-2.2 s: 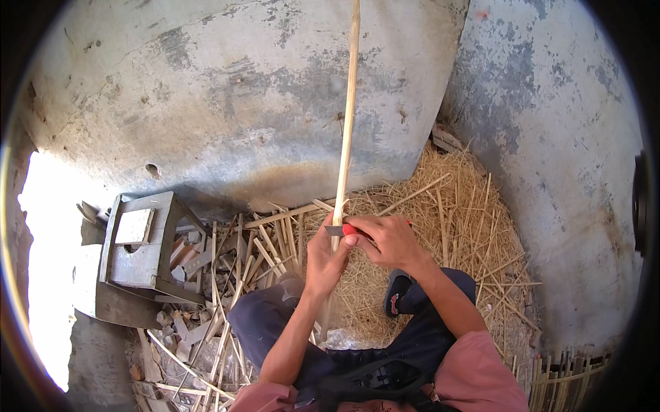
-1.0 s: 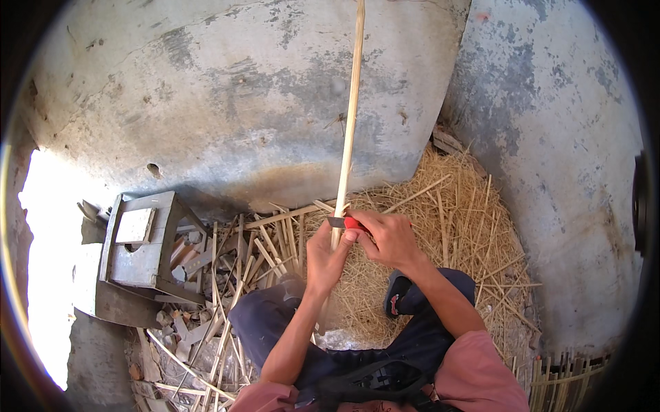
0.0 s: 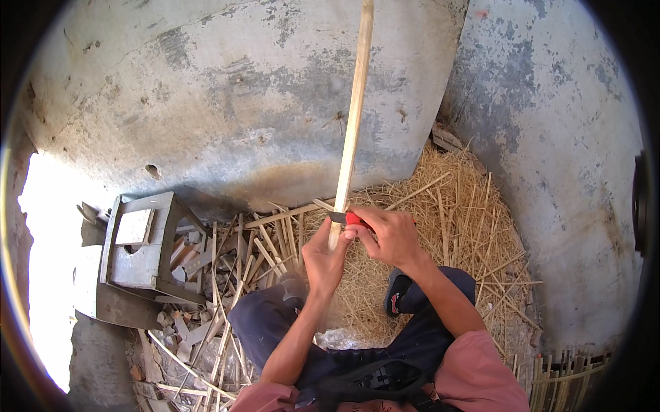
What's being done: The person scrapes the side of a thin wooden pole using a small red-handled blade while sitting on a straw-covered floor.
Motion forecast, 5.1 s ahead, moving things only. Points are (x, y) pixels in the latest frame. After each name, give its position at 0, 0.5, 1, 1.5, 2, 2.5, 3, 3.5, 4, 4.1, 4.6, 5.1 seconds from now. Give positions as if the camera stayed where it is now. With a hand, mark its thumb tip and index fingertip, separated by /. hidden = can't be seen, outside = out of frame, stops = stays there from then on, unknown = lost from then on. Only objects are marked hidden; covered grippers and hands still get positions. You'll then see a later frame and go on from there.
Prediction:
long thin bamboo strip: (346, 165) (354, 164) (346, 159) (406, 160) (352, 159) (336, 166) (332, 168) (332, 168) (332, 165) (331, 165) (333, 162) (350, 162)
red-handled utility knife: (353, 218) (360, 209) (356, 191) (425, 91) (389, 168) (349, 227) (346, 227) (345, 225) (345, 222) (343, 221) (345, 217) (366, 180)
left hand: (350, 228)/(343, 214) (355, 231)/(341, 212) (347, 228)/(335, 210) (366, 245)/(356, 227) (361, 240)/(336, 218) (360, 239)/(336, 207) (352, 236)/(344, 216) (349, 231)/(338, 213) (348, 230)/(340, 225) (347, 227)/(341, 228) (348, 225)/(340, 225) (359, 234)/(348, 221)
right hand: (349, 230)/(350, 209) (357, 217)/(359, 202) (353, 198)/(356, 184) (422, 91)/(425, 96) (386, 175)/(388, 173) (348, 238)/(351, 224) (349, 235)/(347, 223) (343, 235)/(346, 222) (340, 235)/(348, 220) (340, 233)/(348, 219) (344, 226)/(351, 215) (363, 188)/(369, 178)

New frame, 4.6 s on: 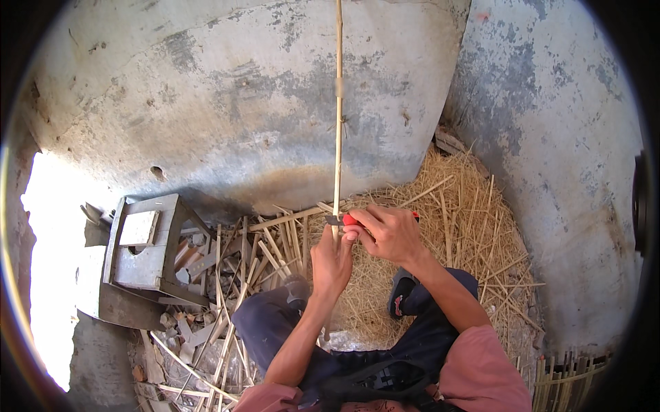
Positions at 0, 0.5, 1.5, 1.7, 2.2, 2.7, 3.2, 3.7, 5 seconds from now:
long thin bamboo strip: (338, 165) (354, 165) (391, 194) (399, 199) (381, 187) (381, 184) (382, 181) (380, 179) (356, 172)
red-handled utility knife: (350, 219) (370, 183) (432, 124) (455, 124) (430, 173) (422, 171) (408, 172) (404, 176) (358, 233)
left hand: (353, 227)/(345, 228) (364, 236)/(353, 223) (371, 270)/(358, 263) (367, 278)/(355, 269) (348, 257)/(342, 258) (353, 257)/(346, 252) (364, 252)/(353, 238) (374, 251)/(354, 232) (364, 242)/(351, 221)
right hand: (349, 228)/(356, 217) (367, 191)/(373, 181) (430, 125)/(431, 126) (456, 125)/(454, 125) (418, 175)/(420, 180) (406, 171)/(400, 163) (389, 174)/(389, 167) (398, 182)/(395, 178) (361, 243)/(360, 231)

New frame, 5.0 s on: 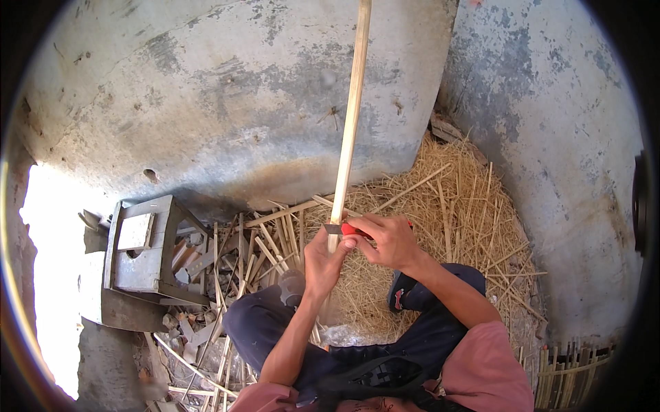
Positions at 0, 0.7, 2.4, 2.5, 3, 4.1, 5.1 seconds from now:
left hand: (355, 238)/(342, 215) (348, 234)/(345, 222) (352, 236)/(339, 214) (351, 236)/(340, 215) (345, 229)/(344, 222) stops
right hand: (352, 239)/(351, 227) (346, 235)/(347, 218) (352, 237)/(347, 225) (351, 236)/(347, 223) (348, 231)/(346, 213) (349, 231)/(337, 207) (349, 233)/(351, 217)

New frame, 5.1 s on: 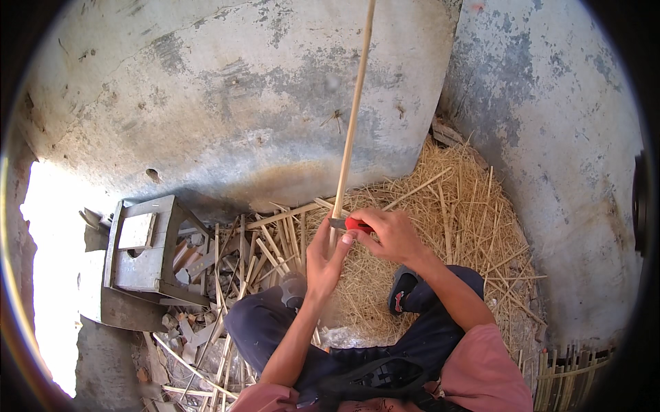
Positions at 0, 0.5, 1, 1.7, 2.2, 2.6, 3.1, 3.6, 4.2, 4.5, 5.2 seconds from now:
long thin bamboo strip: (345, 165) (342, 165) (343, 164) (343, 163) (334, 165) (337, 165) (337, 164) (334, 164) (311, 165) (310, 165) (319, 165)
red-handled utility knife: (354, 224) (352, 227) (349, 229) (347, 224) (346, 231) (346, 230) (345, 227) (348, 215) (353, 214) (358, 209) (355, 219)
left hand: (350, 234)/(342, 220) (349, 233)/(341, 217) (351, 235)/(344, 221) (344, 232)/(337, 222) (347, 238)/(343, 224) (348, 237)/(342, 223) (344, 235)/(342, 226) (345, 233)/(339, 224) (327, 228)/(325, 221) (334, 231)/(316, 218) (352, 236)/(322, 215)
right hand: (352, 234)/(353, 219) (351, 237)/(352, 223) (346, 239)/(349, 225) (343, 235)/(346, 218) (349, 240)/(348, 224) (344, 241)/(347, 226) (344, 238)/(345, 221) (345, 225)/(350, 209) (353, 220)/(354, 216) (357, 213)/(353, 192) (350, 226)/(351, 207)

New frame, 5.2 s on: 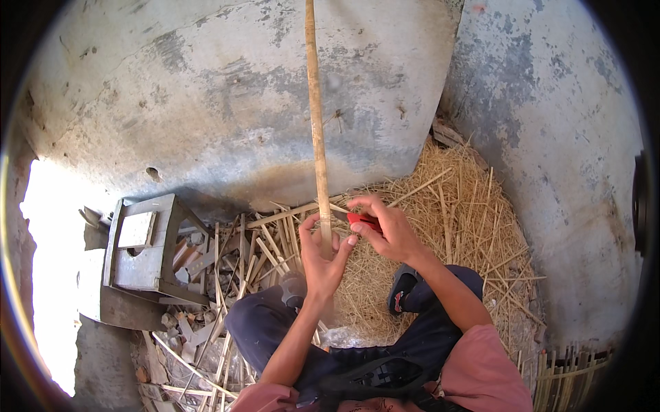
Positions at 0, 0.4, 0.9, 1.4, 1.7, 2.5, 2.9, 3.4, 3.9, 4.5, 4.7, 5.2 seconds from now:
long thin bamboo strip: (321, 165) (332, 165) (333, 164) (331, 164) (324, 165) (330, 164) (334, 164) (330, 163) (331, 163) (337, 164) (344, 165) (344, 165)
red-handled utility knife: (357, 218) (349, 229) (345, 230) (343, 224) (348, 227) (346, 231) (344, 230) (342, 228) (342, 226) (350, 221) (350, 224) (348, 227)
left hand: (353, 236)/(323, 215) (354, 239)/(329, 219) (344, 235)/(329, 221) (336, 233)/(325, 229) (344, 234)/(329, 213) (346, 238)/(330, 209) (346, 236)/(333, 211) (341, 233)/(332, 210) (341, 233)/(336, 216) (344, 233)/(336, 217) (348, 233)/(340, 217) (348, 236)/(340, 217)
right hand: (352, 226)/(353, 207) (349, 240)/(348, 224) (347, 241)/(345, 224) (340, 236)/(344, 217) (346, 236)/(345, 219) (347, 239)/(344, 222) (348, 240)/(343, 224) (342, 238)/(342, 223) (344, 235)/(343, 219) (349, 232)/(349, 216) (350, 235)/(349, 219) (347, 237)/(346, 221)

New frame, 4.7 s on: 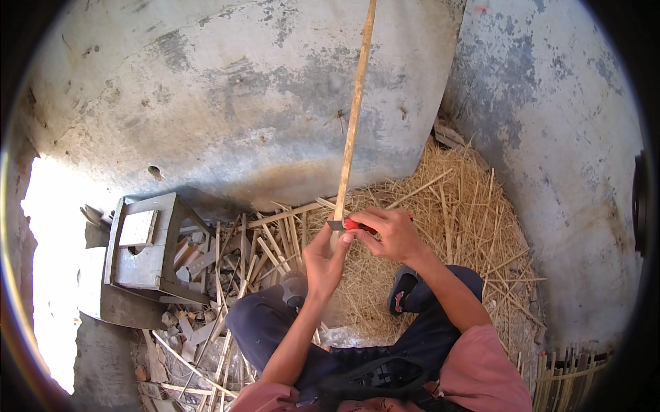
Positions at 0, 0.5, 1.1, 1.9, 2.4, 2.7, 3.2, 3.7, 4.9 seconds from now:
red-handled utility knife: (352, 224) (350, 227) (348, 222) (351, 213) (354, 184) (382, 124) (434, 99) (397, 212) (347, 229)
left hand: (349, 233)/(342, 216) (350, 235)/(341, 217) (345, 233)/(341, 224) (344, 229)/(333, 215) (342, 226)/(330, 217) (354, 234)/(342, 222) (347, 234)/(347, 221) (328, 228)/(353, 225) (353, 237)/(342, 213)
right hand: (352, 234)/(350, 219) (348, 237)/(348, 221) (342, 236)/(347, 219) (347, 223)/(350, 209) (349, 193)/(353, 182) (374, 130)/(377, 124) (413, 66)/(405, 76) (391, 220)/(403, 214) (349, 237)/(348, 223)

